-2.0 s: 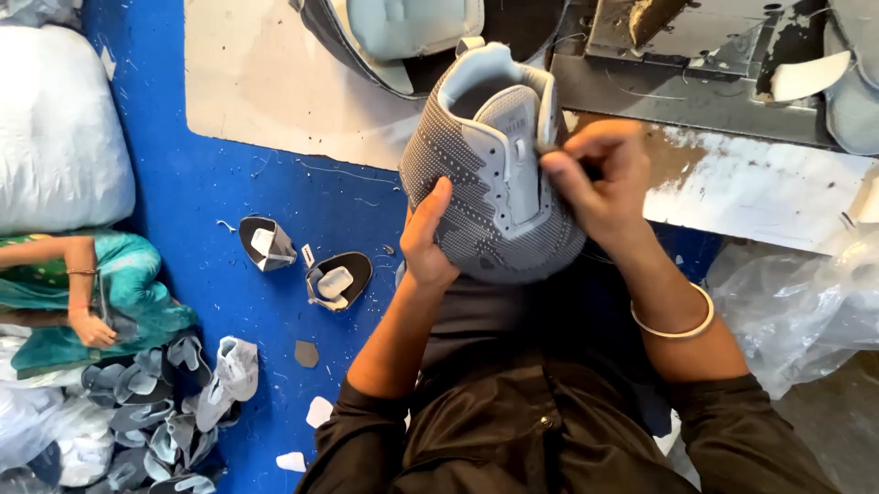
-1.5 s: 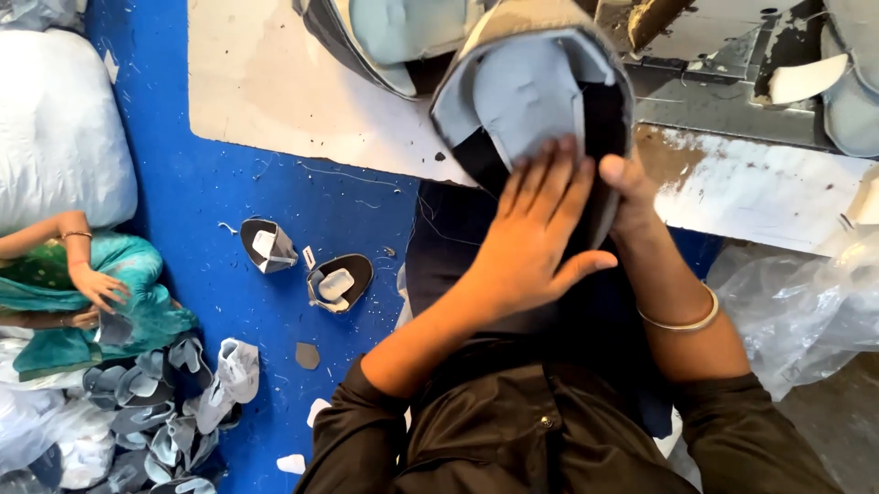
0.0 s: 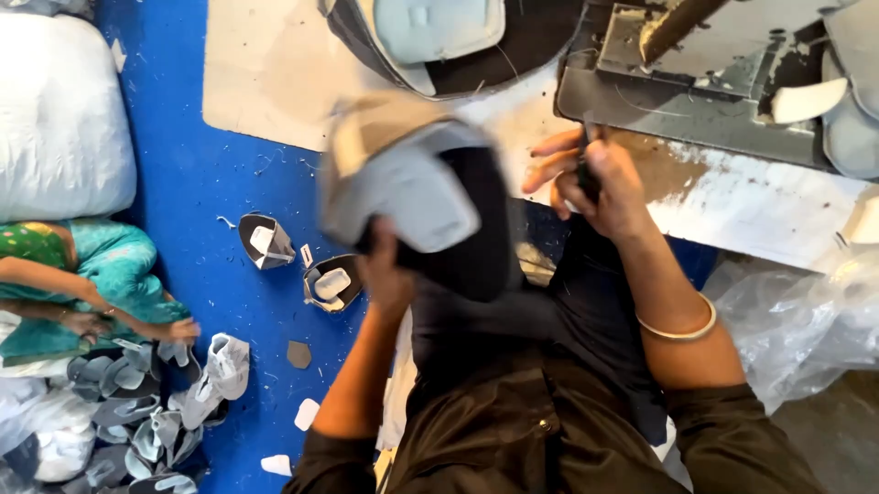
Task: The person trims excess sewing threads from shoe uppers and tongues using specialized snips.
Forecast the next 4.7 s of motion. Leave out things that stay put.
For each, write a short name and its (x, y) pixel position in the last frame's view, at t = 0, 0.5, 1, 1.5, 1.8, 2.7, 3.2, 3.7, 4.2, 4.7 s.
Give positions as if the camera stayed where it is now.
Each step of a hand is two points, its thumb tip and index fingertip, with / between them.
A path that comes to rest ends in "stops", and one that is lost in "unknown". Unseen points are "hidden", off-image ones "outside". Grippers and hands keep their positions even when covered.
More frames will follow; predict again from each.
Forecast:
grey knit shoe upper: (419, 195) (276, 303) stops
grey knit shoe upper: (453, 34) (453, 34) (450, 29) (459, 188) (444, 273) (442, 259) (408, 306) (450, 125) (426, 132) (469, 126)
grey knit shoe upper: hidden hidden hidden (551, 16) (535, 72) (592, 75) stops
thread snips: (588, 158) (603, 131) (620, 124) (666, 112) (655, 140) (458, 169) (518, 137) (589, 137) (567, 146) (591, 150)
left hand: (387, 225)/(390, 206) (431, 172)/(381, 142) (509, 120)/(443, 40) (469, 262)/(476, 221) (432, 326)/(444, 305) (431, 305)/(432, 266) (394, 310)/(410, 265) (494, 158)/(558, 150) (380, 167)/(336, 148) (466, 187)/(461, 186)
right hand: (599, 147)/(544, 150) (607, 120)/(562, 135) (630, 109)/(579, 126) (685, 105)/(632, 115) (670, 121)/(629, 137) (468, 184)/(463, 157) (495, 149)/(517, 115) (533, 139)/(572, 97) (523, 162)/(546, 99) (543, 138)/(563, 102)

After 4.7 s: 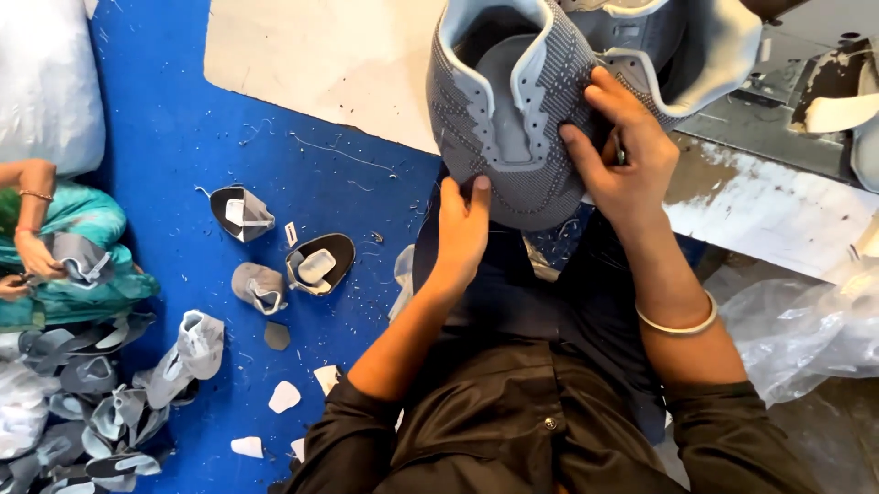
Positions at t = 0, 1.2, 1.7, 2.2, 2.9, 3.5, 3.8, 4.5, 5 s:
grey knit shoe upper: (511, 110) (509, 101) (507, 102) (504, 113) (512, 107) (513, 109) (509, 117) (428, 127) (485, 95)
thread snips: (617, 148) (627, 141) (540, 167) (555, 151) (524, 164) (527, 163) (541, 160) (613, 161) (596, 144)
left hand: (475, 177)/(467, 175) (532, 152)/(535, 141) (512, 154)/(508, 156) (460, 170)/(451, 151) (480, 167)/(482, 151) (438, 158)/(436, 158) (412, 151)/(412, 149) (440, 192)/(422, 160) (528, 194)/(529, 166)
right hand: (567, 132)/(593, 95) (620, 142)/(618, 99) (532, 174)/(556, 156) (533, 166)/(560, 137) (513, 177)/(533, 158) (510, 171)/(535, 154) (522, 175)/(547, 149) (560, 184)/(589, 137) (555, 143)/(590, 115)

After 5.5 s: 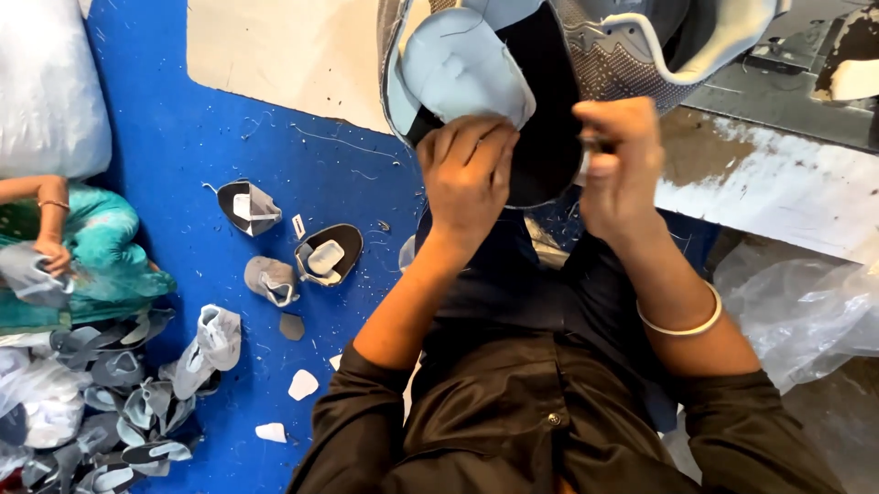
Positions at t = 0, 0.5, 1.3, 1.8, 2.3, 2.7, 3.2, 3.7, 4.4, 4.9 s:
thread snips: (591, 148) (525, 120) (553, 113) (510, 141) (521, 162) (526, 119) (472, 91) (555, 66) (488, 93) (493, 100)
left hand: (515, 139)/(509, 127) (494, 146)/(490, 148) (496, 154)/(471, 134) (472, 136)/(469, 133) (451, 103)/(429, 77) (448, 94)/(423, 62) (428, 98)/(430, 94) (450, 91)/(444, 78) (439, 84)/(447, 78) (442, 87)/(448, 84)
right hand: (592, 157)/(589, 106) (518, 133)/(537, 114) (536, 126)/(562, 102) (501, 151)/(520, 126) (506, 171)/(529, 146) (537, 130)/(521, 106) (460, 101)/(475, 68) (558, 68)/(553, 50) (481, 109)/(508, 85) (481, 110)/(503, 89)

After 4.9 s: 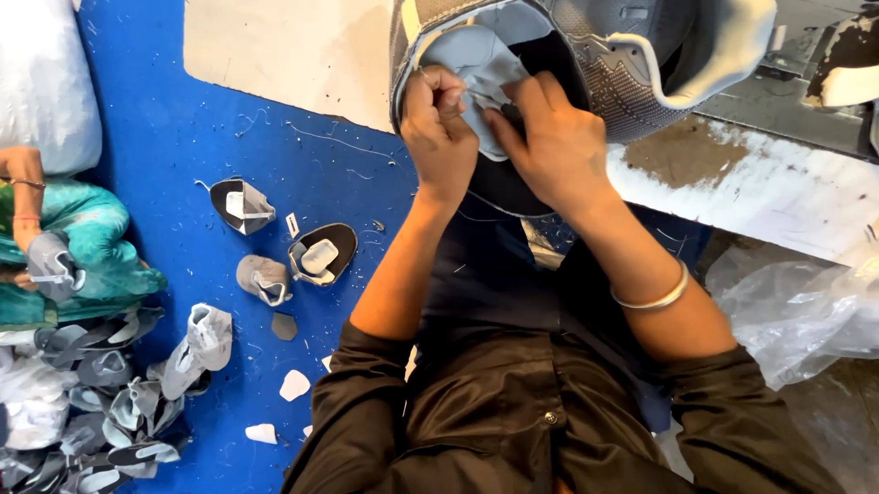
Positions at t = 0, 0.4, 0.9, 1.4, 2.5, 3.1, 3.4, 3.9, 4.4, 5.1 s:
grey knit shoe upper: (489, 99) (486, 94) (489, 108) (499, 107) (514, 110) (510, 111) (514, 112) (517, 114) stops
thread snips: (500, 104) (545, 89) (535, 121) (565, 150) (529, 148) (505, 146) (489, 154) (497, 149) (521, 128) (508, 168)
left hand: (447, 89)/(454, 86) (456, 132)/(433, 121) (459, 156)/(425, 136) (457, 149)/(448, 130) (477, 166)/(461, 114) (444, 148)/(438, 145) (457, 154)/(451, 153) (458, 159)/(453, 161) (467, 150)/(474, 135) (469, 160)/(469, 162)
right hand: (488, 114)/(511, 93) (520, 105)/(560, 58) (508, 128)/(532, 107) (533, 147)/(528, 147) (512, 169)/(525, 122) (489, 164)/(502, 132) (477, 169)/(493, 140) (479, 160)/(501, 131) (527, 142)/(532, 117) (498, 181)/(513, 156)

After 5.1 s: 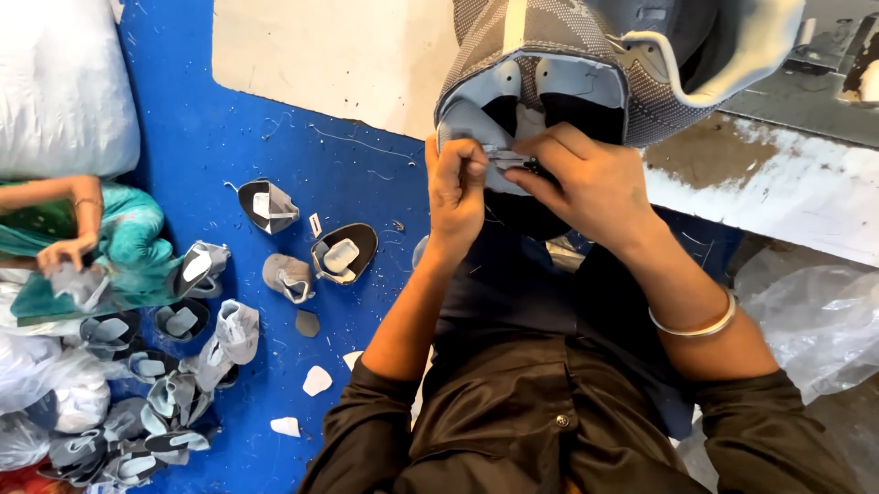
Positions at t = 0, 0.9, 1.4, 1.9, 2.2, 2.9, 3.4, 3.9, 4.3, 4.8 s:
grey knit shoe upper: (530, 113) (526, 118) (539, 113) (540, 109) (541, 107) (544, 108) (538, 113) (526, 116) (514, 107) (445, 129)
thread snips: (519, 162) (535, 131) (556, 121) (556, 121) (656, 119) (639, 92) (624, 124) (617, 132) (625, 139) (617, 114)
left hand: (482, 156)/(482, 158) (375, 165)/(389, 151) (537, 194)/(513, 157) (569, 208)/(519, 153) (580, 173)/(553, 125) (525, 135)/(521, 128) (509, 125)/(443, 92) (383, 129)/(401, 138) (620, 226)/(535, 129) (458, 248)/(438, 207)
right hand: (510, 175)/(524, 150) (524, 146)/(542, 108) (547, 124)/(563, 115) (551, 126)/(571, 115) (624, 95)/(659, 70) (640, 108)/(635, 80) (596, 106)/(636, 68) (590, 113)/(605, 109) (584, 120)/(604, 85) (605, 118)/(559, 123)

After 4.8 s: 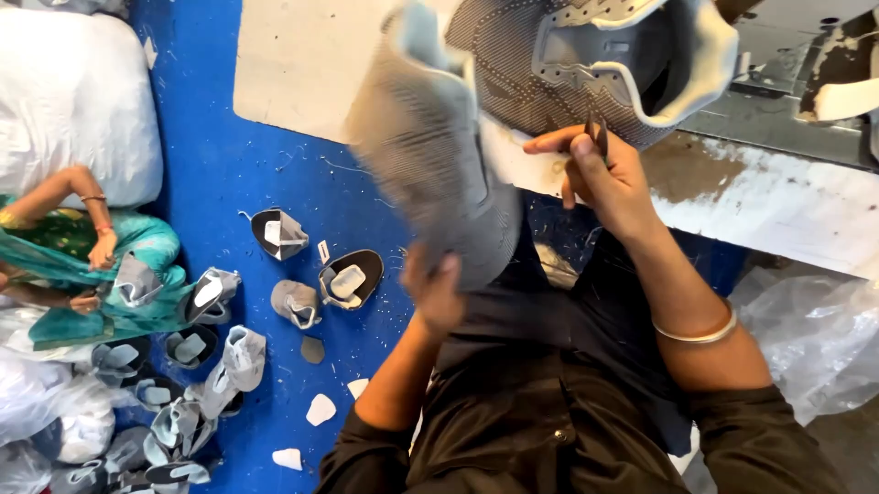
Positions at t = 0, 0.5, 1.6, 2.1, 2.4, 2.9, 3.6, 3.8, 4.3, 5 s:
grey knit shoe upper: (439, 151) (486, 127) (472, 115) (473, 117) (468, 119) (467, 121) (462, 132) (463, 131) (293, 199) (343, 228)
grey knit shoe upper: (591, 66) (591, 66) (591, 66) (591, 66) (591, 66) (591, 66) (591, 66) (591, 66) (591, 66) (588, 218)
thread snips: (596, 134) (602, 133) (591, 155) (575, 146) (557, 158) (569, 141) (586, 163) (575, 158) (652, 201) (629, 294)
left hand: (454, 262)/(435, 223) (459, 210)/(461, 178) (522, 171)/(511, 149) (512, 152)/(515, 150) (498, 146)/(494, 149) (486, 157)/(475, 157) (485, 214)/(443, 173) (509, 227)/(464, 178) (374, 206)/(307, 197) (520, 199)/(523, 184)
right hand: (584, 139)/(544, 144) (571, 136)/(561, 109) (551, 147)/(567, 136) (561, 158)/(568, 119) (540, 170)/(559, 137) (562, 147)/(574, 130) (555, 168)/(574, 136) (549, 164)/(565, 152) (616, 157)/(655, 142) (590, 294)/(599, 265)

